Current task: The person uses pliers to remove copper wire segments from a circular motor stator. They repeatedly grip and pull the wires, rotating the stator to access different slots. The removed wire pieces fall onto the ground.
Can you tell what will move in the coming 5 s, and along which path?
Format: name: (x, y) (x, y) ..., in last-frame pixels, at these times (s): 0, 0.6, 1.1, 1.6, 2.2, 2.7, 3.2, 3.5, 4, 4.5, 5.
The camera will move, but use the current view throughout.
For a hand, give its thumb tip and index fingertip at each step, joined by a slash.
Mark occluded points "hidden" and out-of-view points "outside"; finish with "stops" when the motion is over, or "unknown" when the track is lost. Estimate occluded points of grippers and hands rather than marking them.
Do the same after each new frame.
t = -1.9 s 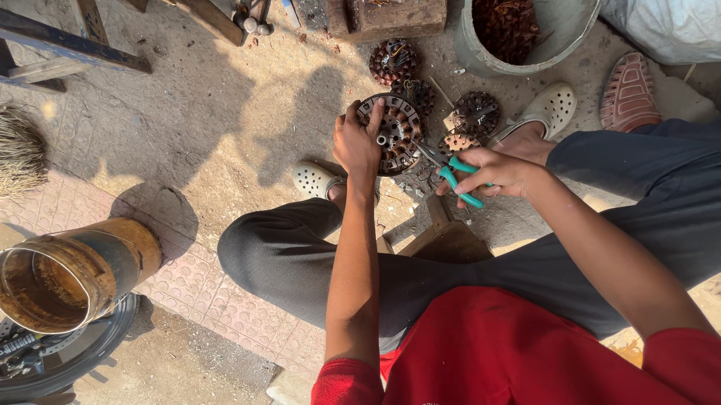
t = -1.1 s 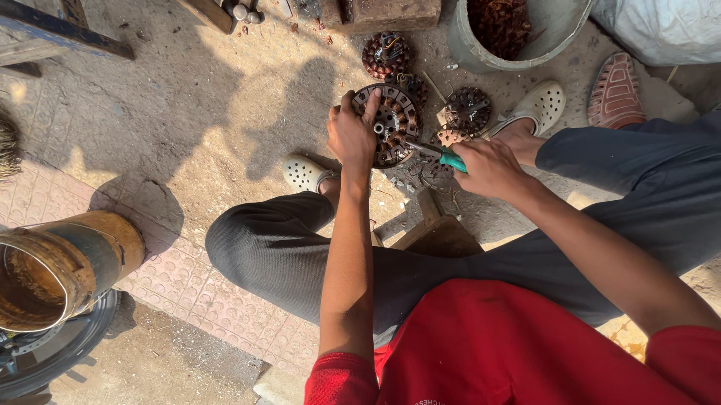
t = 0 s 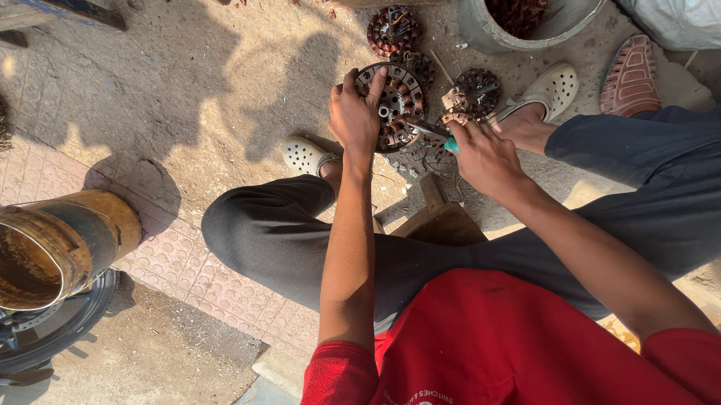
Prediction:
teal-handled pliers: (442, 137) (426, 163) (425, 160) (439, 159) (441, 185) (522, 78) (460, 154) (451, 146) (444, 145) (436, 135) (428, 159)
large round motor stator in dark housing: (388, 107) (375, 118) (385, 125) (392, 130) (389, 127) (384, 127) (381, 129) (385, 131) (382, 124) (377, 124) (377, 133)
left hand: (385, 76)/(353, 76) (370, 82)/(339, 79) (383, 91)/(350, 88) (392, 101)/(358, 97) (388, 95)/(355, 90) (380, 95)/(349, 92) (379, 98)/(350, 97) (384, 100)/(353, 97) (381, 91)/(349, 86) (377, 95)/(347, 89) (379, 103)/(349, 95)
right hand: (468, 152)/(455, 120) (423, 173)/(433, 139) (450, 187)/(434, 144) (466, 174)/(449, 136) (437, 180)/(416, 192) (510, 102)/(499, 80) (462, 170)/(454, 165) (460, 164)/(453, 145) (466, 161)/(446, 131) (459, 140)/(435, 118) (415, 164)/(416, 180)

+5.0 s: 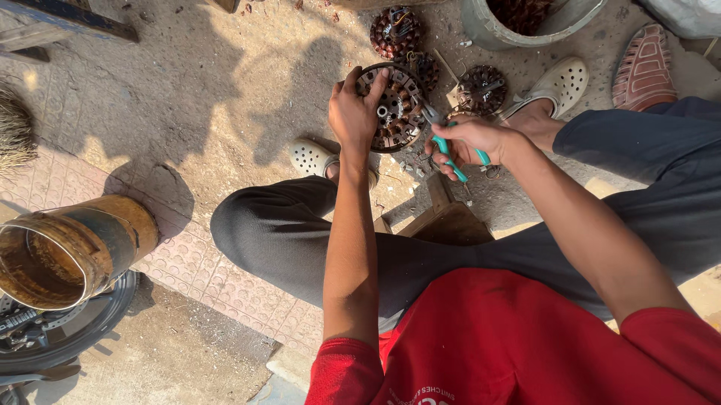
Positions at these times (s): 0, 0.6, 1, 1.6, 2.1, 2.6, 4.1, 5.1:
teal-handled pliers: (443, 134) (445, 142) (499, 112) (525, 70) (445, 140) (448, 140) (446, 141) (573, 35)
large round motor stator in dark housing: (386, 107) (395, 113) (396, 113) (386, 115) (384, 111) (392, 110) (404, 113) (401, 115)
left hand: (387, 72)/(356, 68) (399, 80)/(366, 72) (401, 82)/(367, 75) (383, 79)/(353, 73) (375, 74)/(350, 73) (383, 76)/(357, 75) (396, 79)/(370, 74) (400, 82)/(370, 77)
right hand: (428, 139)/(430, 158) (442, 165)/(437, 141) (483, 135)/(474, 110) (515, 91)/(507, 71) (451, 153)/(446, 146) (451, 148)/(455, 135) (449, 157)/(465, 166) (550, 71)/(549, 32)

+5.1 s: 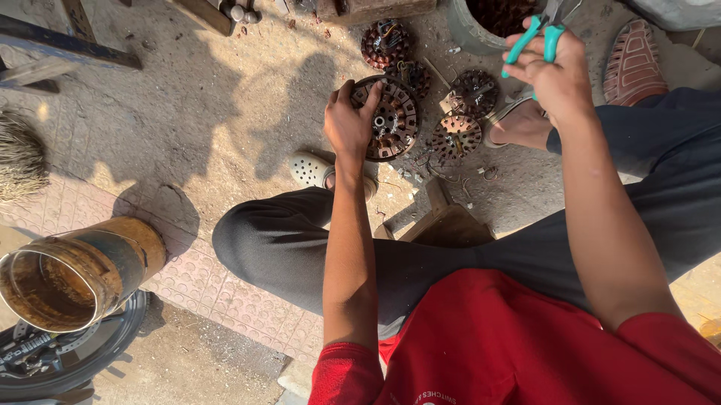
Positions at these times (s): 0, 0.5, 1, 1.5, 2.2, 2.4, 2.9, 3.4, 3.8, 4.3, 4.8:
teal-handled pliers: (545, 27) (465, 145) (426, 178) (433, 170) (424, 163) (419, 164) (416, 168) (416, 182) (493, 116) (494, 121) (474, 138)
small copper wire piece: hidden hidden hidden hidden hidden hidden hidden (382, 169) (500, 75) hidden hidden
left hand: (378, 85)/(349, 83) (374, 92)/(348, 91) (366, 93)/(346, 100) (367, 91)/(347, 98) (369, 93)/(345, 96) (366, 90)/(348, 94) (367, 85)/(346, 88) (368, 84)/(347, 91) (369, 84)/(349, 89) (355, 95)/(344, 95) (341, 100)/(336, 104)
right hand: (526, 65)/(521, 26) (472, 165)/(470, 165) (434, 192)/(434, 186) (449, 183)/(447, 172) (430, 175)/(432, 163) (420, 173)/(419, 164) (417, 191)/(397, 180) (423, 202)/(423, 189) (483, 157)/(465, 135) (483, 142)/(476, 123) (477, 160)/(476, 157)

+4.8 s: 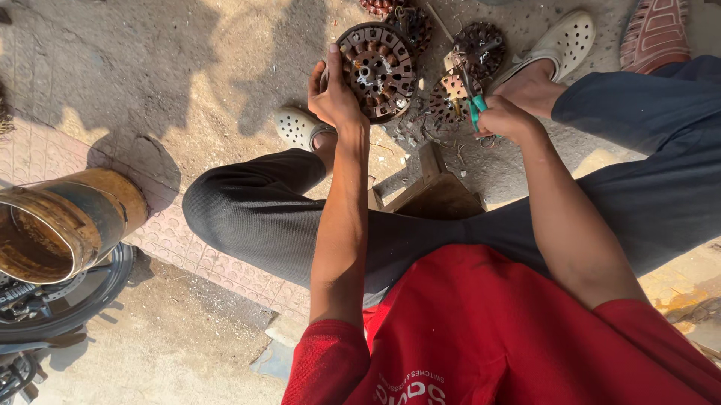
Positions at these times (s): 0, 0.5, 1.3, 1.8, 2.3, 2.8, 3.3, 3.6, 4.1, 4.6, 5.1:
teal-handled pliers: (473, 101) (432, 142) (437, 160) (433, 148) (451, 107) (451, 88) (455, 91) (457, 92) (499, 56) (523, 61) (514, 72)
large round motor stator in dark housing: (372, 73) (382, 74) (386, 84) (385, 82) (387, 85) (391, 85) (395, 74) (396, 65) (393, 66) (392, 68) (380, 77)
small copper wire piece: hidden hidden hidden hidden hidden hidden hidden hidden (462, 21) outside (513, 3)
left hand: (332, 53)/(327, 57) (343, 50)/(339, 53) (350, 70)/(341, 68) (350, 64)/(342, 64) (349, 64)/(342, 63) (354, 62)/(346, 64) (361, 51)/(350, 59) (362, 38)/(352, 52) (360, 39)/(348, 53) (347, 38)/(344, 49) (328, 53)/(346, 59)
right hand: (474, 126)/(473, 122) (438, 159)/(435, 161) (430, 160)/(428, 161) (435, 155)/(431, 150) (439, 137)/(436, 116) (421, 112)/(423, 102) (455, 118)/(451, 106) (467, 100)/(463, 78) (493, 75)/(496, 63) (509, 84)/(499, 79) (501, 105)/(491, 76)

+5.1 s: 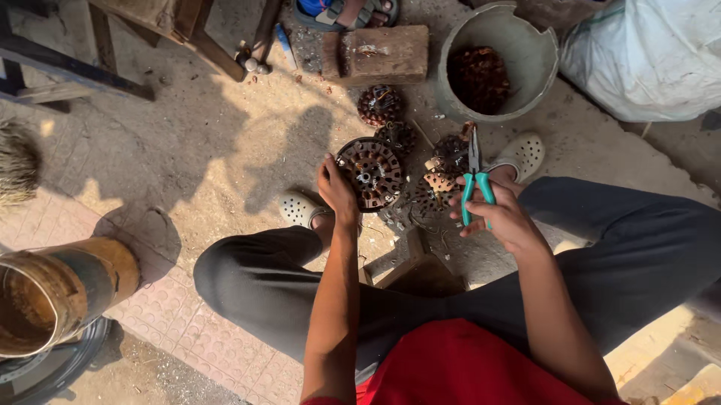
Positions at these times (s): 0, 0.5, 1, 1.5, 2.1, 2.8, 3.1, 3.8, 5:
teal-handled pliers: (475, 177) (473, 162) (425, 212) (422, 224) (419, 221) (407, 224) (406, 220) (411, 206) (399, 220)
left hand: (325, 154)/(339, 159) (321, 155)/(338, 165) (328, 155)/(342, 161) (343, 152)/(345, 158) (351, 152)/(344, 159) (350, 156)/(343, 162) (349, 156)/(343, 161) (352, 145)/(342, 157) (351, 148)/(340, 155)
right hand: (467, 201)/(458, 179) (465, 182)/(460, 166) (438, 233)/(419, 213) (434, 243)/(421, 233) (429, 241)/(421, 227) (408, 236)/(406, 224) (405, 232)/(403, 229) (406, 236)/(428, 208) (421, 225)/(379, 230)

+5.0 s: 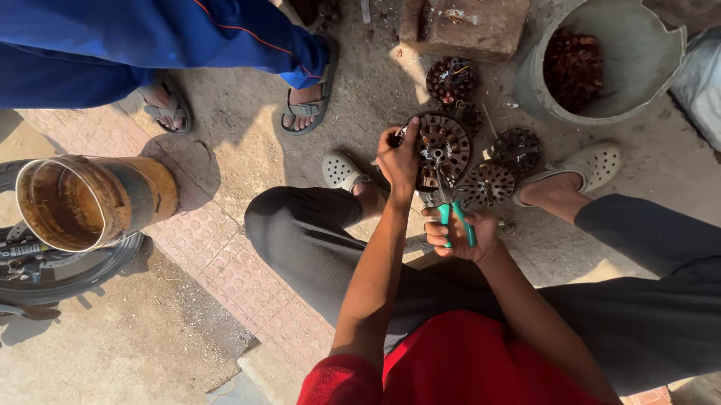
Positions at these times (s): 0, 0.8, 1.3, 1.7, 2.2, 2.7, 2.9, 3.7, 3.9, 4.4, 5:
teal-handled pliers: (448, 206) (446, 208) (451, 210) (441, 212) (443, 209) (445, 206) (450, 208) (475, 220) (476, 223) (470, 236) (478, 229)
left hand: (414, 119)/(399, 125) (427, 126)/(400, 127) (427, 125)/(400, 127) (424, 125)/(400, 126) (423, 127)/(395, 125) (423, 126)/(403, 125) (431, 132)/(410, 124) (435, 131)/(411, 123) (386, 112)/(368, 105) (488, 193)/(481, 184) (598, 84)/(585, 46)
right hand: (471, 217)/(425, 211) (440, 219)/(447, 228) (461, 213)/(435, 216) (437, 233)/(438, 222) (431, 235)/(448, 225) (438, 229)/(455, 220) (445, 237)/(451, 222) (464, 240)/(465, 234) (469, 240)/(468, 240) (470, 251)/(463, 253) (476, 248)/(465, 243)

